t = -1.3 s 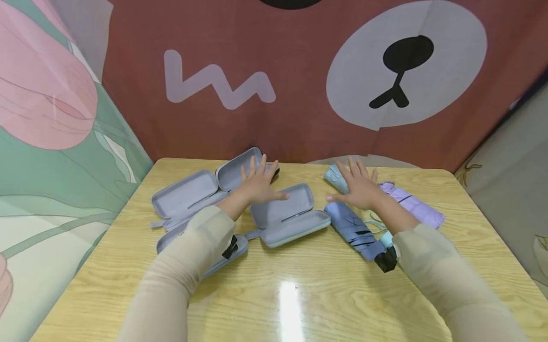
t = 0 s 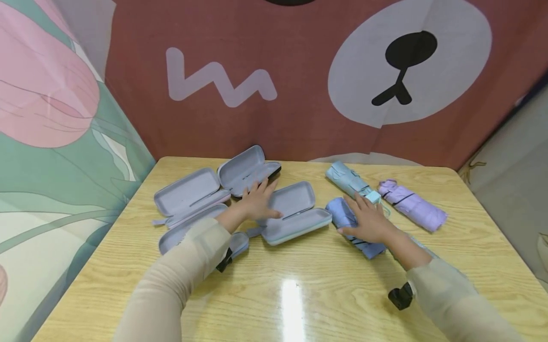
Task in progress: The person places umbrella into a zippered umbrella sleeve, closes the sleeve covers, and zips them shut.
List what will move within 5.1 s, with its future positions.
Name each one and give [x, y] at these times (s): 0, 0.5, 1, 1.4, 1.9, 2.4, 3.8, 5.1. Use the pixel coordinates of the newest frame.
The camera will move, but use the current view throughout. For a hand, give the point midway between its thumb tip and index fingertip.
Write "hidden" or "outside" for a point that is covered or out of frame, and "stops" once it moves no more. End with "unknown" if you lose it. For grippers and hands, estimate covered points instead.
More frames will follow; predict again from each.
right hand: [344, 213] [347, 222] [350, 226] [353, 227] [356, 229] [357, 230] [361, 227] [366, 227]

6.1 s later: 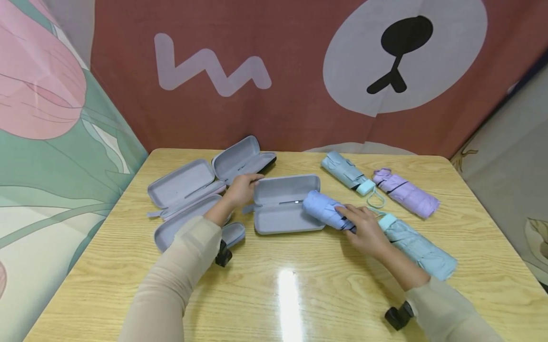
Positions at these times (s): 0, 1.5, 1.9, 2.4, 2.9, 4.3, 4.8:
blue folded umbrella: [330, 212] [311, 213] [309, 213] [303, 215] [296, 216] [288, 213] [290, 213]
right hand: [344, 218] [326, 217] [324, 217] [316, 217] [308, 217] [302, 216] [303, 216]

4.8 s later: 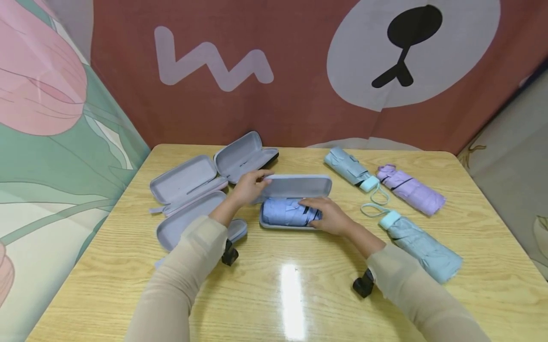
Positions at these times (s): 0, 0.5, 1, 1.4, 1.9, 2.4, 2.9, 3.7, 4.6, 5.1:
left hand: [276, 176] [277, 176] [276, 176] [276, 178] [276, 184] [276, 188] [277, 195] [277, 202] [284, 205] [290, 208]
right hand: [305, 214] [315, 212] [323, 209] [328, 207] [333, 203] [333, 200] [334, 195] [327, 196] [321, 196] [320, 198]

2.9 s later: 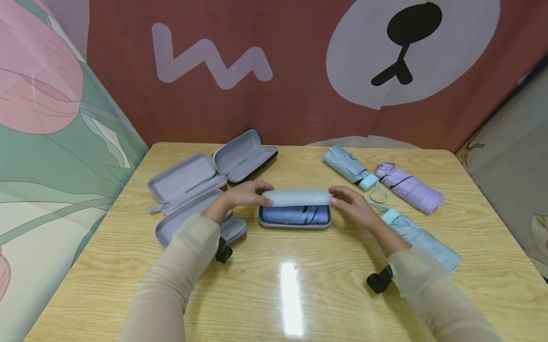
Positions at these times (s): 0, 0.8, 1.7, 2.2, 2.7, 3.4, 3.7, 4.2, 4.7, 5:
left hand: [276, 194] [276, 201] [283, 204] [289, 206] stops
right hand: [333, 194] [326, 195] [321, 195] [319, 197] [310, 192] [307, 198] [309, 202] [312, 203] stops

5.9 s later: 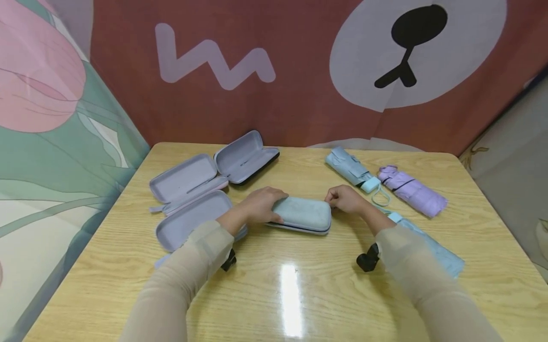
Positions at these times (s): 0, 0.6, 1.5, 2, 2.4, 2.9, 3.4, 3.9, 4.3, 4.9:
pale mint zippered umbrella case: [297, 214] [295, 208] [294, 203] [293, 202] [293, 200] [294, 200] [296, 202] stops
right hand: [330, 204] [333, 203] [334, 203] [333, 204] [330, 203] [330, 200] [331, 195] [329, 193] [327, 195] [324, 198]

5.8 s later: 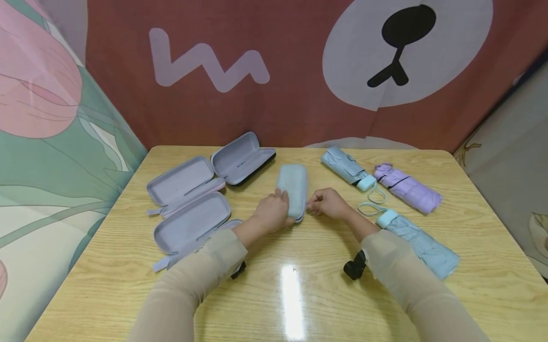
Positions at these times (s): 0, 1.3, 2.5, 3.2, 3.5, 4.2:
left hand: [292, 206] [295, 207] [304, 208] [308, 205] [308, 200] [307, 197]
right hand: [311, 206] [316, 209] [324, 203] [330, 208] stops

